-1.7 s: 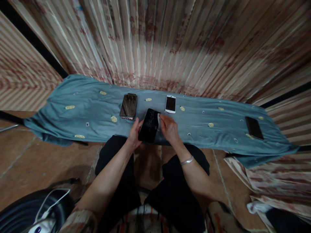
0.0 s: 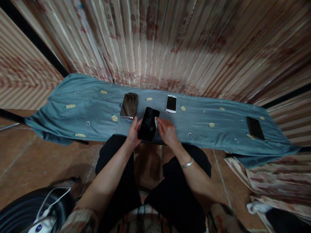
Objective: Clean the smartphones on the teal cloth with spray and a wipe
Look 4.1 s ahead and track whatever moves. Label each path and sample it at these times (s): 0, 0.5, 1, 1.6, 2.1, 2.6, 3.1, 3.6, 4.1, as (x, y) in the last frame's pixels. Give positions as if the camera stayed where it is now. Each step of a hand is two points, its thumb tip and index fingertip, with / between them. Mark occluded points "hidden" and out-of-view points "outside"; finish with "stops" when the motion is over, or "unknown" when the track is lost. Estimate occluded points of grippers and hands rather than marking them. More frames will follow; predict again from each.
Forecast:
black smartphone: (149, 124) (150, 125) (151, 127) (151, 128) (151, 128) (152, 130) (151, 130) (152, 128) (152, 127)
small white wipe: (156, 121) (159, 118) (160, 118) (160, 117) (158, 117) (157, 116) (153, 120) (148, 124) (146, 125)
left hand: (137, 116)/(149, 115) (140, 116)/(151, 115) (142, 116)/(153, 117) (145, 116)/(155, 118) (146, 117)/(156, 119) (147, 118)/(158, 122) (147, 117)/(157, 120) (145, 116)/(154, 122) (144, 115)/(154, 119)
right hand: (159, 123)/(154, 119) (160, 120)/(156, 117) (161, 119)/(156, 116) (162, 119)/(156, 115) (160, 119)/(154, 115) (160, 119)/(154, 115) (155, 122)/(150, 118) (152, 127)/(146, 123) (150, 129)/(144, 125)

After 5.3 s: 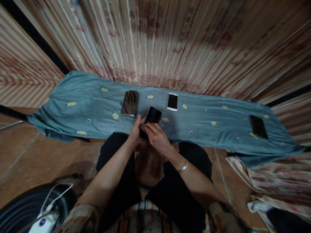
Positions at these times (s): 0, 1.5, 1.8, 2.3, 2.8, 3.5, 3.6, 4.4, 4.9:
black smartphone: (151, 121) (149, 121) (149, 121) (150, 121) (147, 119) (145, 118) (145, 118) (148, 121) (149, 122)
small white wipe: (143, 127) (141, 134) (141, 133) (143, 135) (144, 134) (150, 133) (151, 132) (155, 125) (155, 124)
left hand: (141, 113)/(151, 117) (136, 114)/(151, 112) (136, 114)/(151, 112) (136, 114)/(151, 113) (133, 112)/(148, 109) (130, 110)/(145, 109) (131, 110)/(146, 110) (135, 111)/(149, 112) (136, 112)/(150, 113)
right hand: (147, 131)/(141, 127) (143, 137)/(137, 135) (144, 137)/(138, 136) (145, 137)/(141, 137) (147, 136)/(142, 135) (151, 133)/(147, 132) (152, 132)/(148, 130) (155, 126)/(151, 126) (157, 125)/(152, 124)

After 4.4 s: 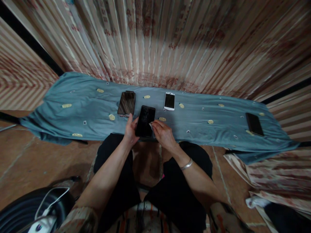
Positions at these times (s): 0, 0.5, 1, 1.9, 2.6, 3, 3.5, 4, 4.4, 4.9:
black smartphone: (145, 121) (146, 122) (148, 125) (149, 127) (149, 126) (149, 128) (150, 129) stops
small white wipe: (152, 126) (152, 124) (157, 120) (161, 117) (156, 119) (158, 117) (158, 117) (159, 116) (157, 117) (156, 117)
left hand: (131, 112)/(146, 112) (132, 113)/(146, 113) (135, 115)/(150, 116) (139, 114)/(152, 118) (140, 114)/(152, 120) (142, 115)/(154, 120) (143, 115)/(155, 121) (144, 116)/(156, 122) (145, 117)/(156, 122) (147, 117)/(157, 123)
right hand: (152, 126)/(148, 126) (154, 125)/(149, 124) (160, 119)/(154, 118) (164, 117)/(158, 115) (157, 121)/(152, 120) (160, 120)/(154, 118) (160, 119)/(155, 118) (161, 118)/(155, 117) (159, 118)/(154, 118) (157, 119)/(152, 119)

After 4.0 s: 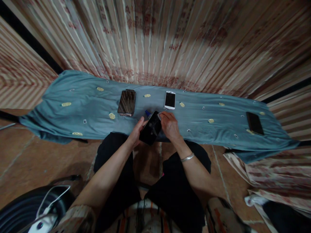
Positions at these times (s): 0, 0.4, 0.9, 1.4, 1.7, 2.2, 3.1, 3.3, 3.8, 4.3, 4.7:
small white wipe: (159, 115) (158, 116) (156, 116) (155, 117) (156, 116) (154, 118) (147, 124) (149, 123) (148, 124) (146, 125) (149, 124)
right hand: (161, 117)/(155, 116) (159, 117)/(154, 117) (158, 118)/(152, 118) (157, 119)/(151, 120) (159, 118)/(153, 118) (156, 120)/(150, 119) (150, 127)/(143, 125) (152, 125)/(146, 123) (151, 127)/(144, 125) (149, 128)/(143, 126) (152, 127)/(146, 125)

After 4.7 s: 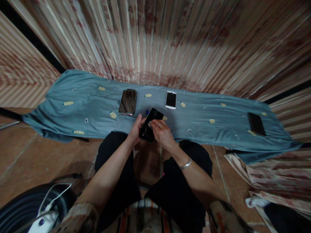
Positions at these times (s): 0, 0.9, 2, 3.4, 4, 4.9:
small white wipe: (150, 124) (157, 117) (161, 116) (143, 134) (143, 125) (152, 115)
left hand: (143, 112)/(154, 119) (141, 111)/(154, 115) (140, 111)/(154, 116) (136, 109)/(150, 114) (139, 112)/(150, 116) (144, 114)/(155, 115)
right hand: (153, 127)/(146, 124) (159, 119)/(154, 118) (163, 117)/(158, 116) (147, 137)/(140, 136) (146, 128)/(139, 126) (154, 118)/(149, 113)

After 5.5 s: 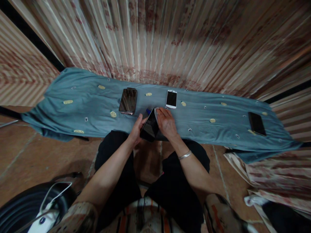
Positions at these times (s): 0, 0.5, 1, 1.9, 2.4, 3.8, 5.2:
black smartphone: (151, 125) (150, 123) (149, 122) (148, 120) (146, 119) (147, 119) (152, 123)
small white wipe: (156, 113) (159, 113) (159, 115) (154, 123) (151, 129) (140, 131) (147, 119)
left hand: (142, 112)/(155, 115) (140, 111)/(154, 113) (137, 110)/(152, 111) (134, 108)/(149, 109) (131, 108)/(148, 108) (130, 112)/(149, 110) (139, 112)/(155, 115)
right hand: (158, 115)/(154, 109) (161, 115)/(156, 111) (162, 117)/(157, 113) (156, 127)/(151, 122) (154, 132)/(148, 127) (143, 133)/(140, 132) (149, 122)/(145, 118)

